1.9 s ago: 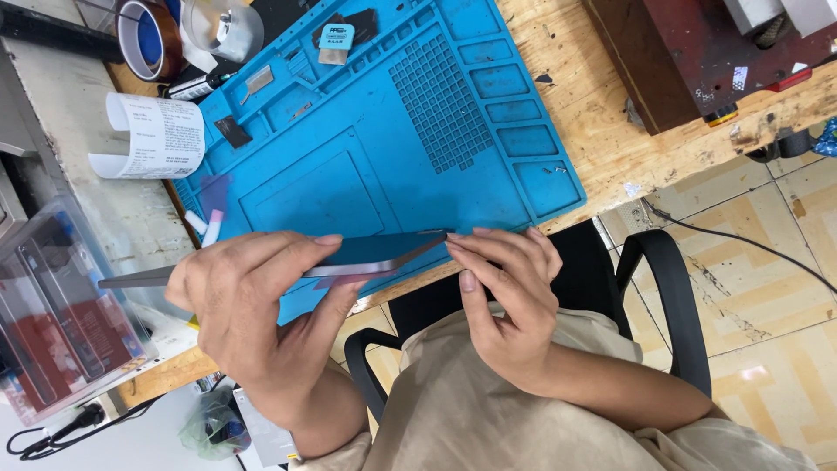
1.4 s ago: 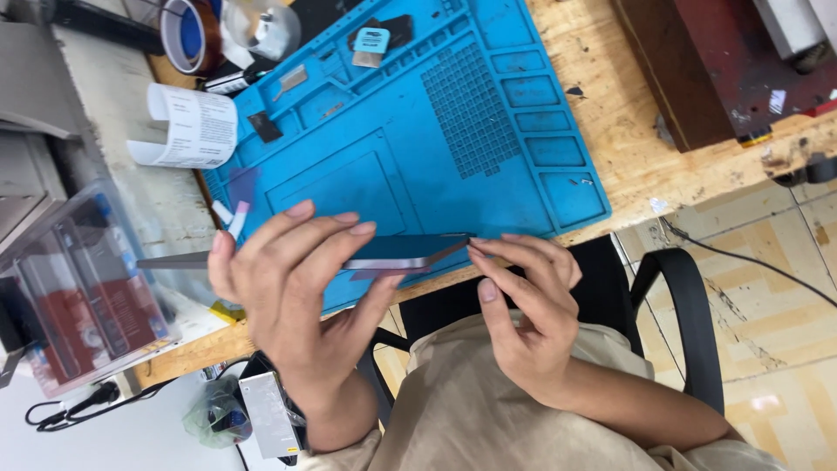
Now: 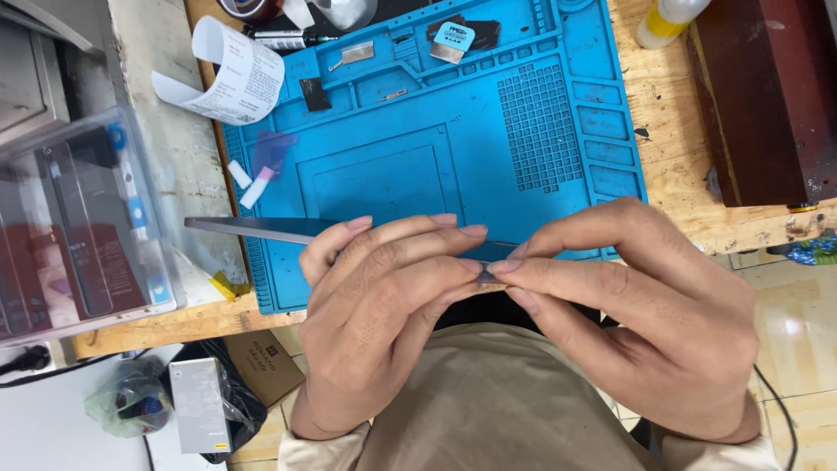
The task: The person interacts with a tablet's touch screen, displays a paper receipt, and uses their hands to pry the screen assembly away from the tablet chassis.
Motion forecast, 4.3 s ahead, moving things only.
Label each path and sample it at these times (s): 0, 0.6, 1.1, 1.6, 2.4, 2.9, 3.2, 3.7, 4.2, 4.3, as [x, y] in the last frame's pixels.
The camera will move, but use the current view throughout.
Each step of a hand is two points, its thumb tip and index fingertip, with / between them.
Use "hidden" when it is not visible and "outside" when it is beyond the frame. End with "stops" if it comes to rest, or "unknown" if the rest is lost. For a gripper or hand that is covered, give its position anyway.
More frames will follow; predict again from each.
dark gray tablet: [373, 242] [348, 245] [348, 249] [353, 250] [359, 262] [386, 263] [396, 255] [405, 252] stops
thin translucent purple plastic pry card: [488, 279] [523, 290] [528, 310] [530, 297] [534, 310] [553, 317] [560, 312] [609, 340] [549, 330] [546, 330]
left hand: [463, 282]/[474, 269] [479, 292]/[448, 281] [495, 289]/[480, 301] [479, 315]/[488, 308] [545, 334]/[505, 321] [486, 326]/[482, 325] [460, 316]/[455, 310] [434, 293]/[437, 300] [488, 313]/[446, 319] [490, 312]/[449, 318]
right hand: [512, 282]/[508, 260] [534, 273]/[522, 271] [524, 307]/[524, 287] [526, 293]/[526, 278] [533, 306]/[536, 286] [542, 307]/[556, 288] [548, 307]/[563, 283] [619, 324]/[600, 311] [558, 337]/[545, 323] [558, 343]/[540, 318]

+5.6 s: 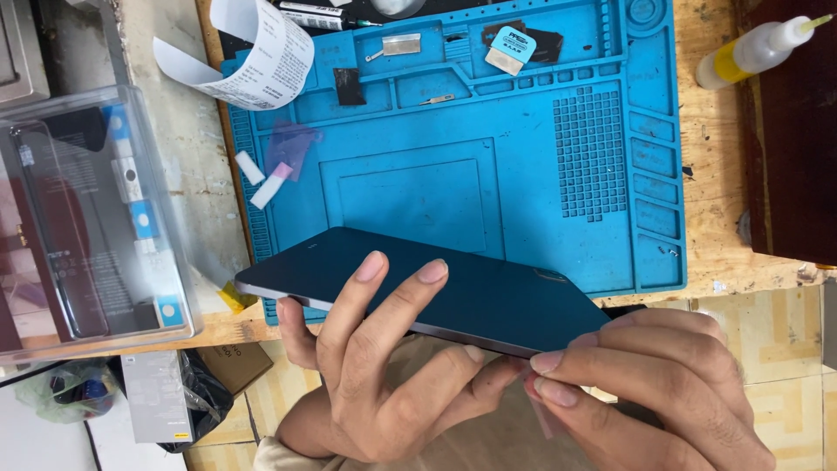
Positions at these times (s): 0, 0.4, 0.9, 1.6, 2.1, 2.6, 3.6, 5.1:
dark gray tablet: [432, 294] [444, 295] [440, 299] [432, 292] [425, 286] [425, 279] [454, 290] [464, 321]
thin translucent purple plastic pry card: [540, 395] [532, 392] [521, 401] [509, 394] [498, 372] [503, 369] [523, 372] [468, 364]
left hand: [525, 373]/[469, 366] [499, 366]/[455, 356] [488, 375]/[449, 353] [481, 366]/[432, 362] [466, 356]/[427, 352] [469, 327]/[423, 348] [470, 353]/[428, 350] [371, 344]/[416, 351]
right hand: [540, 398]/[540, 375] [534, 390]/[528, 367] [530, 392]/[518, 383] [502, 387]/[500, 378] [519, 392]/[503, 386] [517, 388]/[520, 364] [540, 390]/[526, 384] [481, 373]/[477, 371]

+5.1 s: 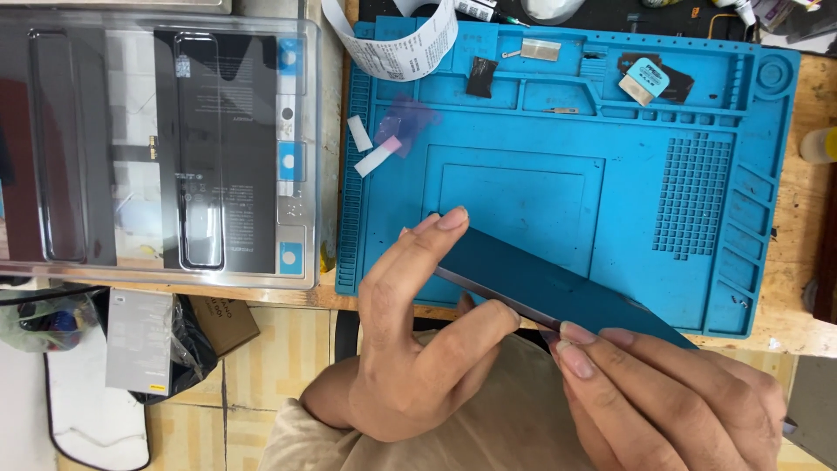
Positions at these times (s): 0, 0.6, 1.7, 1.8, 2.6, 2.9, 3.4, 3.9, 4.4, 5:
dark gray tablet: [562, 298] [574, 302] [604, 299] [600, 301] [577, 291] [555, 289] [525, 291] [522, 297] [552, 305] [641, 320]
thin translucent purple plastic pry card: [552, 343] [550, 343] [547, 327] [545, 329] [547, 335] [556, 331] [552, 318] [527, 310] [488, 306] [731, 348]
left hand: [458, 304]/[515, 317] [443, 300]/[523, 316] [450, 286]/[507, 294] [452, 289]/[505, 299] [428, 281]/[487, 295] [420, 277]/[479, 288] [421, 281]/[477, 296] [460, 297]/[423, 224] [422, 288]/[461, 291] [490, 280]/[532, 295]
right hand: [561, 354]/[566, 349] [555, 354]/[560, 348] [589, 369]/[569, 342] [582, 361]/[570, 343] [549, 357]/[552, 341] [546, 344]/[553, 338] [517, 329]/[531, 330] [494, 315]/[503, 317] [476, 312]/[475, 304] [815, 382]/outside

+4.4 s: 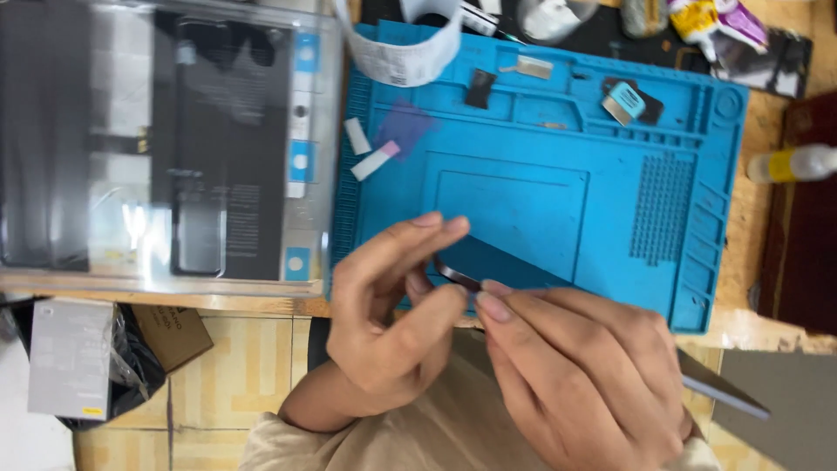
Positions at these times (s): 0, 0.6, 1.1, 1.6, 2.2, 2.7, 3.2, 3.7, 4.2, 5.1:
dark gray tablet: [556, 298] [629, 311] [635, 313] [645, 334] [646, 322] [688, 329] [674, 329] [668, 324] [656, 324] outside
thin translucent purple plastic pry card: [479, 306] [732, 350] [737, 345] [671, 164] [574, 82] stops
left hand: [425, 288]/[465, 289] [490, 278]/[534, 290] [598, 321]/[622, 339] [696, 392]/[675, 383] [713, 389]/[667, 378] [707, 369]/[688, 370] [689, 372]/[681, 378] [697, 380]/[705, 385] [705, 396]/[721, 377] [731, 199]/[704, 182]
right hand: [483, 309]/[483, 300] [769, 360]/[795, 373] [804, 370]/[820, 376] [727, 168]/[739, 154] [780, 278]/[729, 248] [796, 417]/[764, 392] [757, 392]/[738, 374] [722, 372]/[712, 363] [702, 371]/[693, 363] outside

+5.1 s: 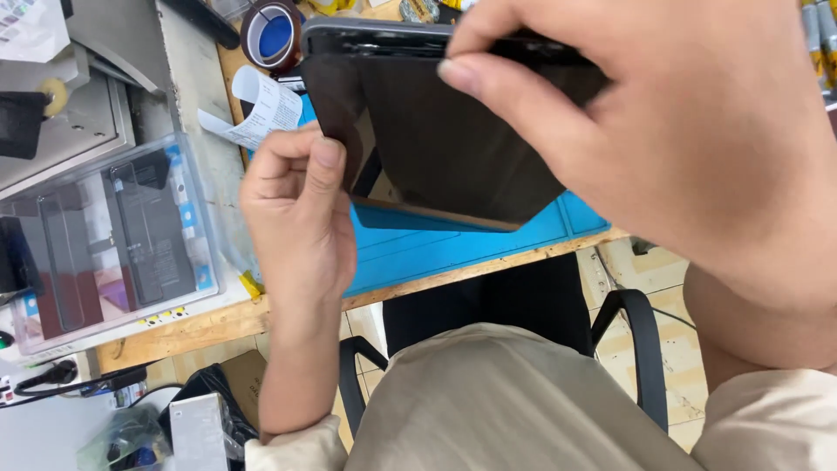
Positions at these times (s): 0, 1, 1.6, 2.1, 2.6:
dark gray tablet: [451, 128] [420, 168] [433, 147] [442, 149] [469, 191]
left hand: [332, 149]/[326, 145] [414, 176]/[392, 132] [429, 173]/[416, 139] [458, 204]/[440, 174] [484, 245]/[468, 223]
right hand: [466, 85]/[485, 90] [417, 123]/[393, 106] [591, 158]/[564, 124] [577, 157]/[542, 120] [593, 161]/[551, 156]

